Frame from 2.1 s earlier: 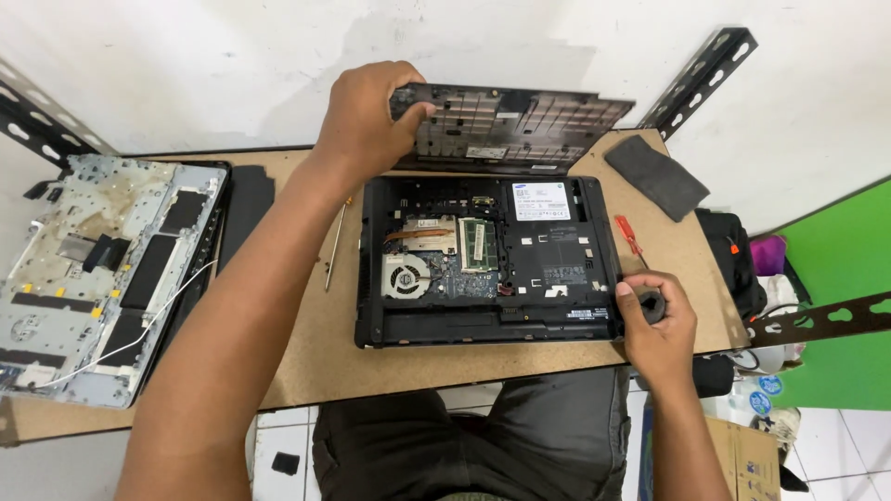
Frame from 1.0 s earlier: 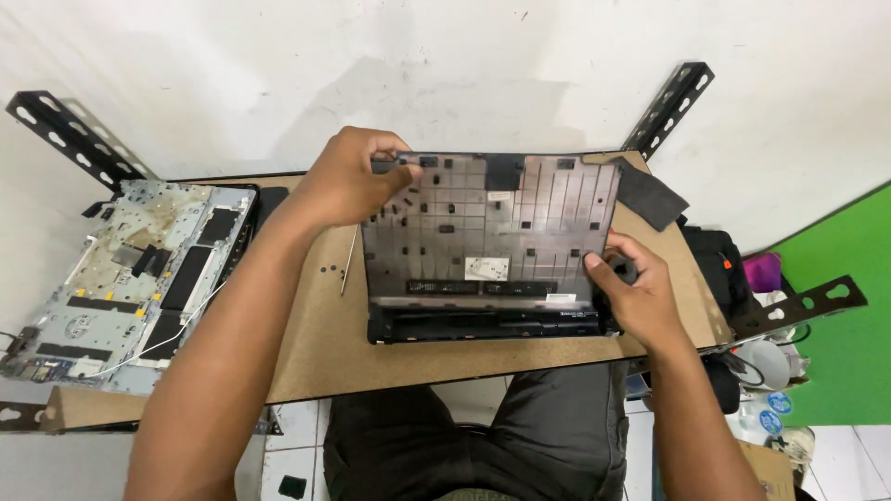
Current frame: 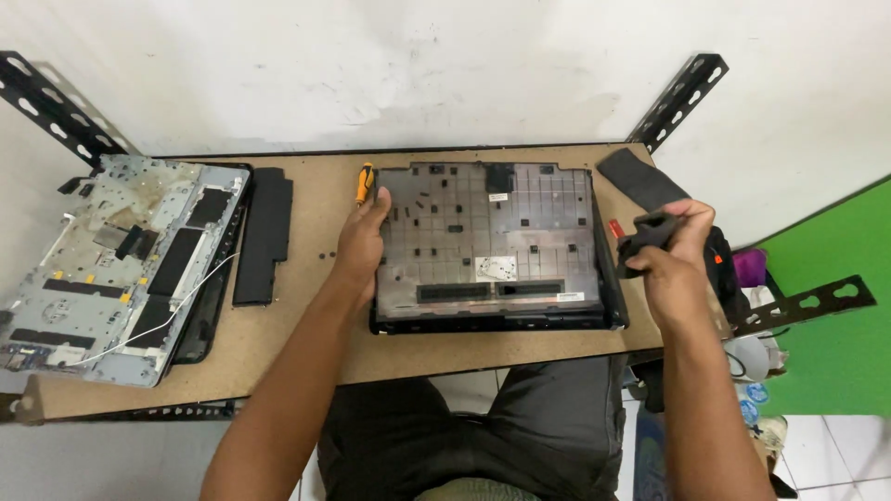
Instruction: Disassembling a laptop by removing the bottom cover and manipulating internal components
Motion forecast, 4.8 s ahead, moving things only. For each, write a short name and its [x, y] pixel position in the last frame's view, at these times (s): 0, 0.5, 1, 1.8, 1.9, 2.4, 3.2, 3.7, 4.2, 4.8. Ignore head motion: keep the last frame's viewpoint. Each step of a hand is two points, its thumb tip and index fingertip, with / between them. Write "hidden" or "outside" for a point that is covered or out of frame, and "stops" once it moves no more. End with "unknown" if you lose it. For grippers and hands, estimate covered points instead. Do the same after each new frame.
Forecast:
grey laptop bottom cover: [487, 238] [482, 242] [486, 244] [480, 248] [481, 246] [487, 248] [453, 190] [428, 174] [425, 172] [417, 172]
crumpled dark grey wiping pad: [646, 238] [556, 216] [573, 226] [548, 233] [557, 227] [540, 240] [631, 250] [625, 262] [592, 214] [573, 195]
left hand: [389, 187]/[393, 183] [387, 202]/[382, 183] [386, 204]/[382, 183] [384, 202]/[399, 188] [381, 201]/[395, 183] [386, 207]/[385, 180] [346, 175]/[345, 179] [309, 181]/[316, 177] [301, 179]/[324, 177] [293, 174]/[319, 177]
right hand: [629, 262]/[674, 210] [553, 217]/[551, 201] [574, 218]/[575, 201] [547, 247]/[548, 230] [563, 233]/[567, 212] [537, 240]/[528, 233] [645, 244]/[636, 241] [637, 256]/[628, 251] [576, 221]/[591, 200] [566, 198]/[570, 176]

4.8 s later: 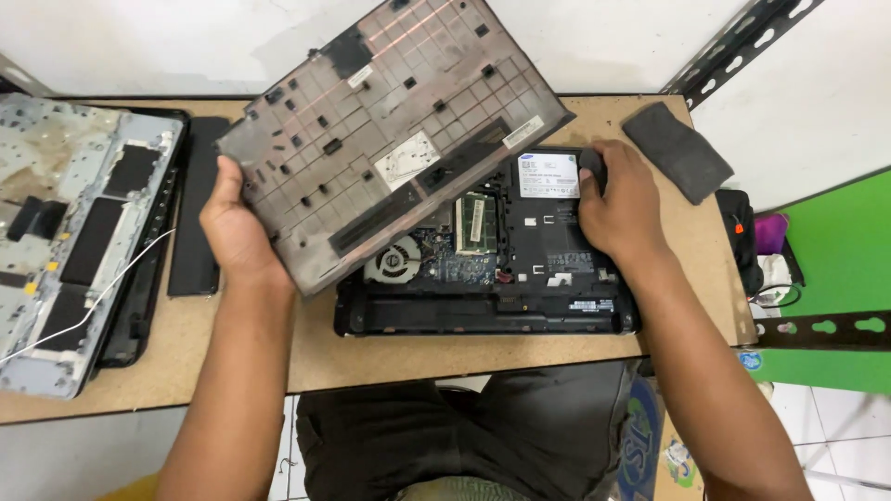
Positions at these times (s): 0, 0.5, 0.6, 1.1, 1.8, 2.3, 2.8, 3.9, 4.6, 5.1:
grey laptop bottom cover: [394, 136] [401, 140] [404, 140] [416, 146] [395, 152] [411, 141] [414, 147] [436, 181] [458, 226] [462, 228]
crumpled dark grey wiping pad: [592, 170] [589, 169] [590, 171] [592, 175] [581, 174] [586, 173] [596, 174] [660, 176] [535, 233] [552, 237]
left hand: [222, 141]/[262, 141] [225, 140]/[266, 141] [224, 142]/[267, 143] [243, 147]/[275, 143] [233, 143]/[253, 131] [252, 141]/[271, 133] [248, 150]/[269, 140] [279, 145]/[335, 147] [364, 195]/[332, 145] [374, 206]/[341, 160]
right hand: [582, 173]/[590, 145] [582, 174]/[580, 147] [583, 174]/[581, 148] [577, 176]/[584, 144] [573, 182]/[573, 163] [570, 179]/[581, 159] [584, 178]/[590, 153] [679, 180]/[674, 162] [534, 246]/[531, 225] [559, 246]/[543, 222]

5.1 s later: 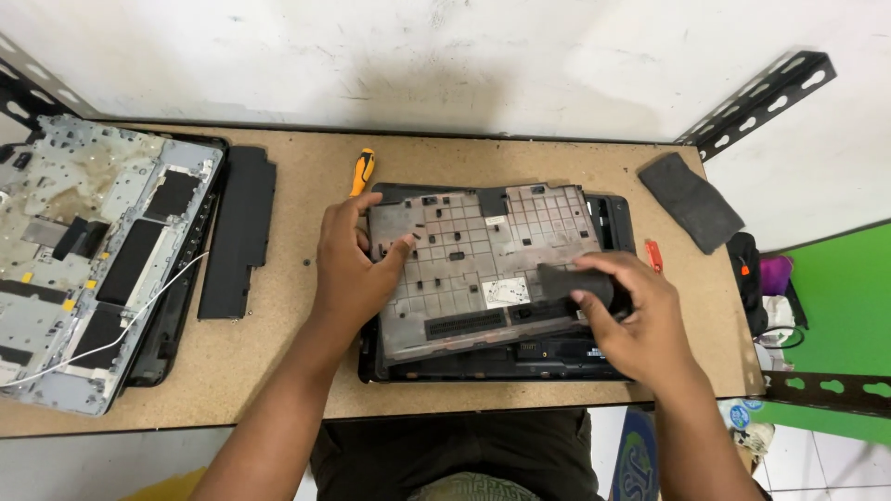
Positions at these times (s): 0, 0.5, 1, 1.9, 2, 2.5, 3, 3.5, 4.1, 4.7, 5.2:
grey laptop bottom cover: [489, 270] [489, 271] [491, 270] [492, 269] [490, 269] [494, 264] [499, 266] [499, 265] [498, 270] [498, 270] [444, 269]
crumpled dark grey wiping pad: [578, 287] [604, 286] [553, 326] [606, 283] [595, 288] [598, 293] [531, 320] [579, 310] [605, 324] [470, 334] [385, 328]
left hand: [405, 244]/[377, 199] [406, 244]/[379, 202] [406, 242]/[378, 202] [409, 235]/[380, 202] [405, 232]/[380, 203] [416, 242]/[396, 208] [413, 240]/[401, 210] [411, 243]/[401, 214] [408, 237]/[399, 212] [409, 236]/[405, 214] [340, 233]/[348, 202]
right hand: [584, 296]/[571, 273] [620, 283]/[591, 276] [545, 330]/[530, 323] [620, 288]/[604, 284] [618, 294]/[601, 290] [587, 303]/[601, 301] [520, 326]/[511, 319] [565, 324]/[557, 297] [595, 326]/[591, 313] [462, 344]/[444, 333] [397, 357]/[376, 344]

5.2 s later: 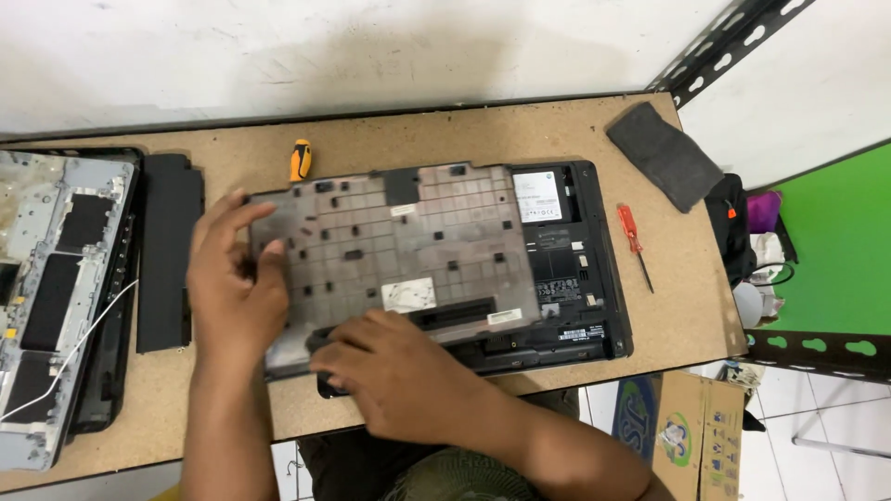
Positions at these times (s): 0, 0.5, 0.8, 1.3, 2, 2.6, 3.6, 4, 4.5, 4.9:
grey laptop bottom cover: [393, 269] [330, 318] [336, 315] [339, 310] [437, 277] [439, 272] [456, 275] [454, 272] stops
crumpled dark grey wiping pad: [326, 348] [266, 412] [276, 405] [353, 372] [342, 370] [413, 343] [556, 216] [530, 193] [515, 217] [437, 244]
left hand: [268, 246]/[271, 211] [191, 321]/[176, 294] [200, 316]/[185, 295] [204, 312]/[187, 293] [314, 264]/[308, 241] [391, 360]/[399, 324] [538, 219]/[556, 206] [516, 194]/[525, 182] [491, 219]/[505, 219] [414, 247]/[437, 243]
right hand: [344, 377]/[316, 368] [294, 443]/[262, 436] [297, 435]/[273, 425] [364, 399]/[339, 378] [350, 385]/[334, 352] [435, 367]/[429, 321] [507, 334]/[553, 260] [507, 336]/[537, 272] [505, 335]/[535, 287] [504, 330]/[529, 289]

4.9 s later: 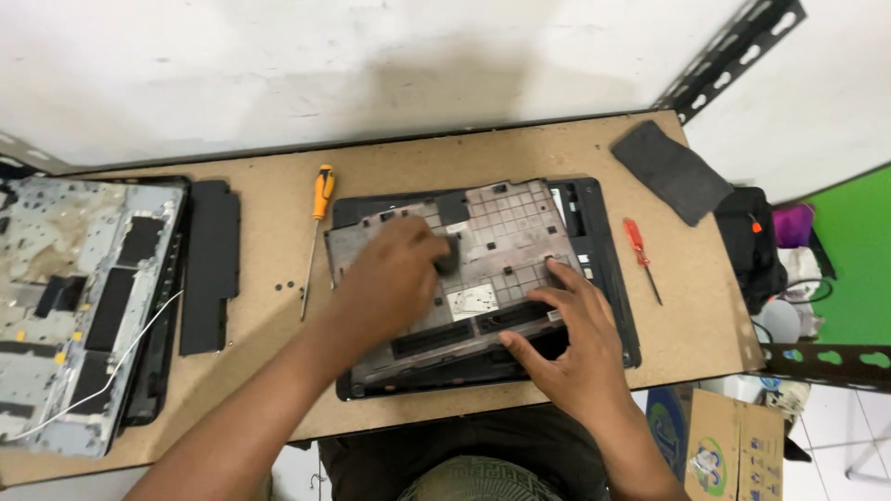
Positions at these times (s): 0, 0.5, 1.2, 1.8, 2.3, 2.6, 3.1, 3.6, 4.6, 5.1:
crumpled dark grey wiping pad: [445, 253] [462, 262] [466, 263] [543, 236] [528, 235] [517, 234] [452, 239] [398, 345] [537, 317] [526, 319]
left hand: [423, 257]/[445, 253] [440, 270]/[466, 254] [438, 286]/[468, 269] [526, 230]/[533, 230] [527, 222]/[538, 208] [500, 235]/[510, 235] [432, 246]/[441, 243] [370, 347]/[404, 342] [534, 321]/[534, 303] [459, 367]/[434, 330]
right hand: [507, 334]/[531, 295] [503, 334]/[525, 295] [503, 336]/[527, 295] [505, 336]/[527, 296] [505, 337]/[527, 295] [507, 337]/[529, 297] [505, 337]/[525, 299] [503, 337]/[522, 298] [537, 318]/[534, 288] [536, 328]/[524, 309]

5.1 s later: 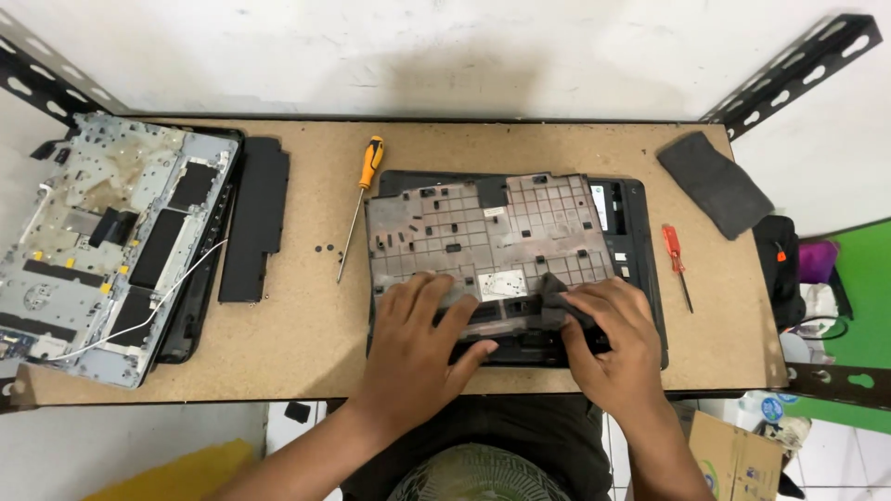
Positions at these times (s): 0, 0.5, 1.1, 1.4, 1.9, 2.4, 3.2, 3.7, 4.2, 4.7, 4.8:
crumpled dark grey wiping pad: [562, 306] [576, 303] [694, 259] [609, 258] [641, 287] [602, 212] [394, 185] [395, 204] [449, 174] [420, 205] [419, 207]
left hand: [495, 343]/[474, 304] [470, 337]/[417, 253] [463, 333]/[423, 258] [458, 335]/[424, 261] [461, 332]/[428, 262] [456, 331]/[417, 256] [447, 337]/[407, 270] [447, 337]/[391, 257] [449, 337]/[397, 260] [456, 344]/[394, 267] [458, 344]/[398, 271]
right hand: [571, 317]/[563, 296] [584, 311]/[584, 293] [717, 267]/[705, 246] [639, 260]/[604, 238] [668, 286]/[631, 278] [647, 216]/[611, 203] [385, 192]/[387, 182] [389, 225]/[382, 207] [454, 188]/[450, 170] [431, 227]/[428, 197] [425, 228]/[423, 211]

